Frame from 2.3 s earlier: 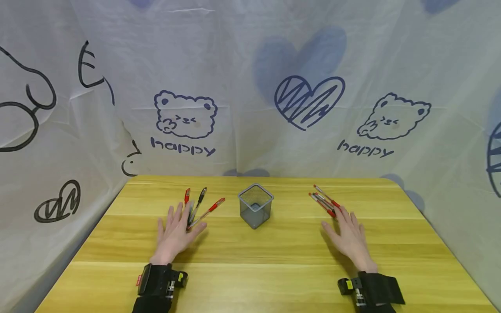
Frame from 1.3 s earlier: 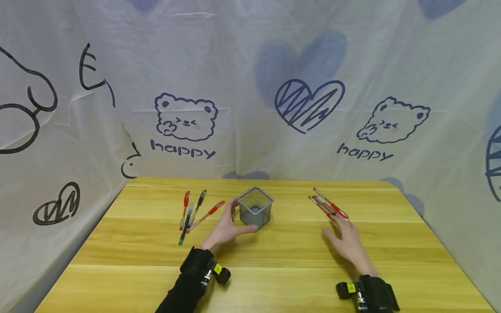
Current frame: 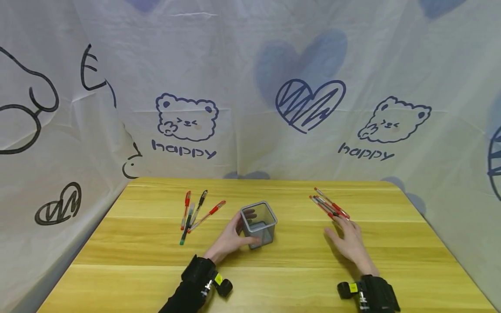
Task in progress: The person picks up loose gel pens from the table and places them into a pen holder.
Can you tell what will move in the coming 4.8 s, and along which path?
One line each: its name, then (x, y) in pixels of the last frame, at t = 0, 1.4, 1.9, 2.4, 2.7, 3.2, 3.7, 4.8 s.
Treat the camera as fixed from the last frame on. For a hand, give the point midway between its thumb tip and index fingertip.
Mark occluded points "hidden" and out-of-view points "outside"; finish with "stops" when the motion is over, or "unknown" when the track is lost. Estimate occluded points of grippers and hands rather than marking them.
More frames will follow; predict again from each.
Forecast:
gray mesh pen holder: (259, 225) (268, 248) stops
red gel pen: (323, 209) (325, 209) (323, 211) (320, 214) (318, 214) (324, 205) (329, 199) (301, 209)
left hand: (255, 220) (262, 243) stops
right hand: (324, 220) (325, 214) (324, 218) (321, 218) (317, 213) (320, 204) (330, 192) (307, 197)

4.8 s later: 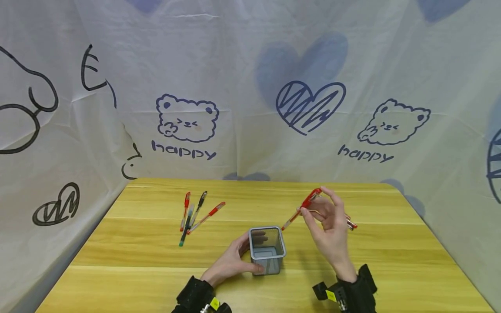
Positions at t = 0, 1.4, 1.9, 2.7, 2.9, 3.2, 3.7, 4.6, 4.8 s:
red gel pen: (301, 210) (274, 230) (260, 245) stops
right hand: (307, 199) (270, 215) (272, 217) (320, 217) (323, 219) (324, 221) (326, 223) stops

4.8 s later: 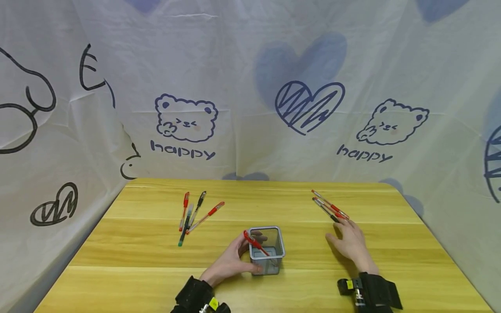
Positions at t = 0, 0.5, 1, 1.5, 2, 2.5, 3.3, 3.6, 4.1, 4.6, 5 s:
black gel pen: (331, 217) (327, 222) (327, 225) (327, 225) (327, 225) (329, 217) (334, 200) (328, 201) (311, 208) (290, 220) (279, 228)
right hand: (325, 225) (324, 230) (326, 230) (326, 230) (329, 228) (329, 217) (338, 196) (337, 194) (322, 204) (298, 214) (283, 218)

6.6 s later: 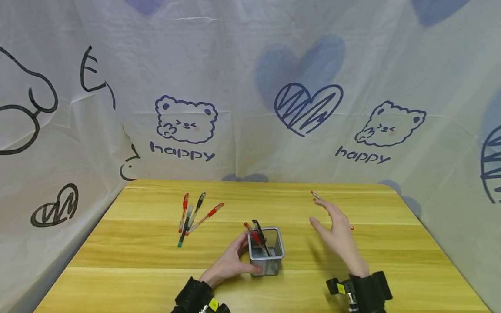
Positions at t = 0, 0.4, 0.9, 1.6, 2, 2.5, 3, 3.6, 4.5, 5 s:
red gel pen: (334, 214) (334, 214) (334, 214) (334, 214) (334, 214) (335, 220) (332, 225) (330, 231) (326, 220) (330, 213)
right hand: (307, 207) (321, 221) (327, 225) (326, 226) (326, 226) (326, 228) (328, 233) (329, 236) (325, 219) (326, 210)

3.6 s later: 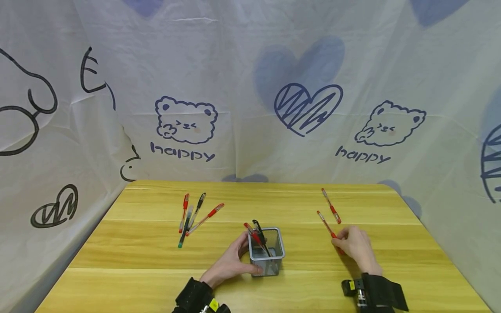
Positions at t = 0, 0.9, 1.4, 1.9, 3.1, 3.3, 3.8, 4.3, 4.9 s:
red gel pen: (330, 231) (326, 220) (330, 212) (324, 208) (288, 221) (281, 225) (275, 228) (265, 238) (265, 238)
right hand: (329, 236) (325, 219) (326, 210) (321, 200) (287, 213) (279, 216) (271, 220) (306, 207) (327, 207)

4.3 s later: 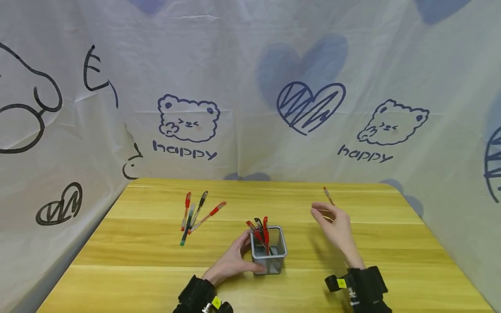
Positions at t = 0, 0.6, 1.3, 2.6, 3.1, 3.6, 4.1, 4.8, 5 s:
red gel pen: (331, 201) (333, 205) (332, 204) (331, 212) (326, 207) (330, 198) (331, 195) (308, 202) (305, 203)
right hand: (308, 206) (329, 205) (325, 210) (326, 210) (321, 205) (322, 196) (322, 194) (311, 194) (307, 196)

